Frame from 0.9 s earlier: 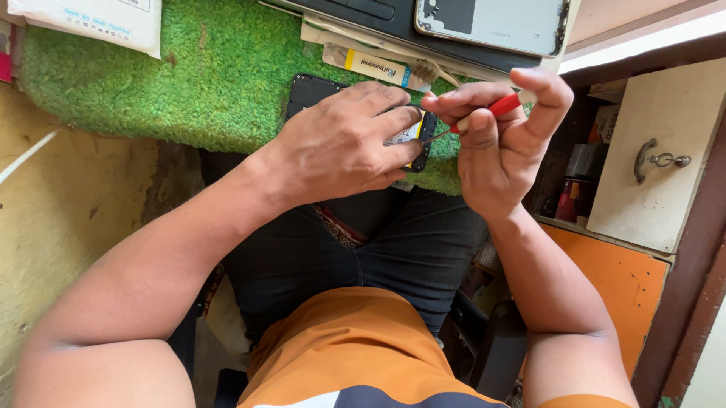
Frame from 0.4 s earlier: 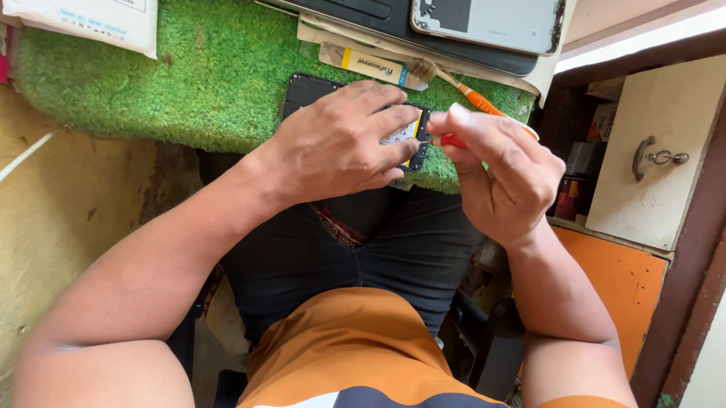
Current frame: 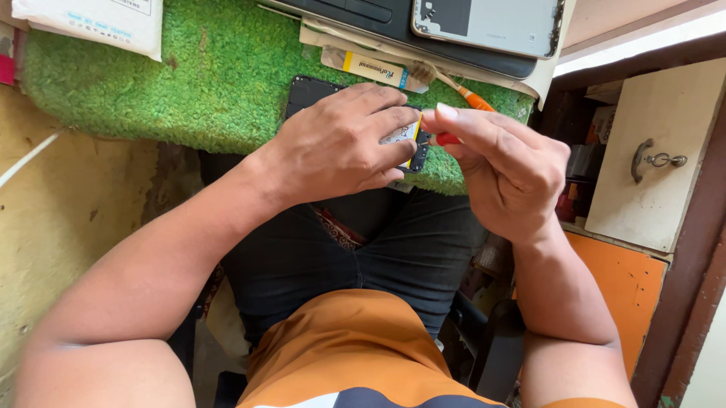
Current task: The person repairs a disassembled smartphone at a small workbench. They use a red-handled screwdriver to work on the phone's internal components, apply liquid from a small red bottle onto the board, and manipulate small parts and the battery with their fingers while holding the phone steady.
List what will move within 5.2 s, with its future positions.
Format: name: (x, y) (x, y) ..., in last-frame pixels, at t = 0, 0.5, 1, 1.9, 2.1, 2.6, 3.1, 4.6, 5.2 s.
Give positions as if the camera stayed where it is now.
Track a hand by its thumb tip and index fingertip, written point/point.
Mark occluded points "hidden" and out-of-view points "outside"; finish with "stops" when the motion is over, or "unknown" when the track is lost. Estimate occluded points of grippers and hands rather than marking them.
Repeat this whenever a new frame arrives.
red-handled screwdriver: (450, 138) (453, 135) (456, 131) (447, 140) (453, 138) (502, 6) outside (467, 132) (490, 107)
right hand: (444, 137)/(449, 113) (432, 133)/(436, 115) (442, 132)/(446, 113) (427, 146)/(445, 113) (434, 134)/(449, 104) (475, 14)/(478, 8) (444, 12)/(449, 3) (457, 130)/(451, 118) (494, 106)/(537, 56)

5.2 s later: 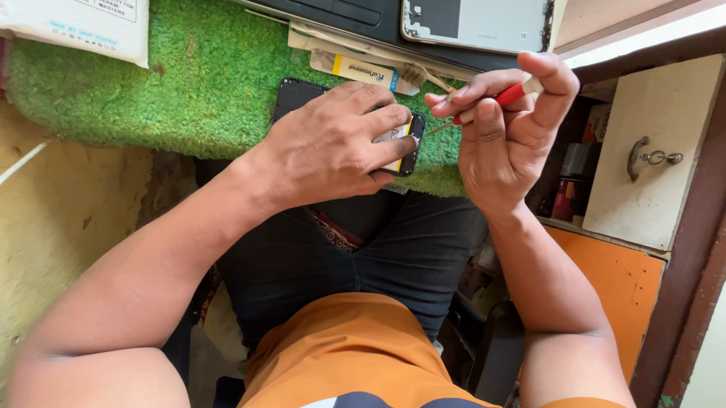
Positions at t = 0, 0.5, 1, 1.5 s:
red-handled screwdriver: (483, 108) (477, 110) (475, 111) (463, 126)
right hand: (487, 106)/(529, 56) (481, 108)/(521, 60) (474, 111)/(509, 73) (426, 128)/(464, 85)

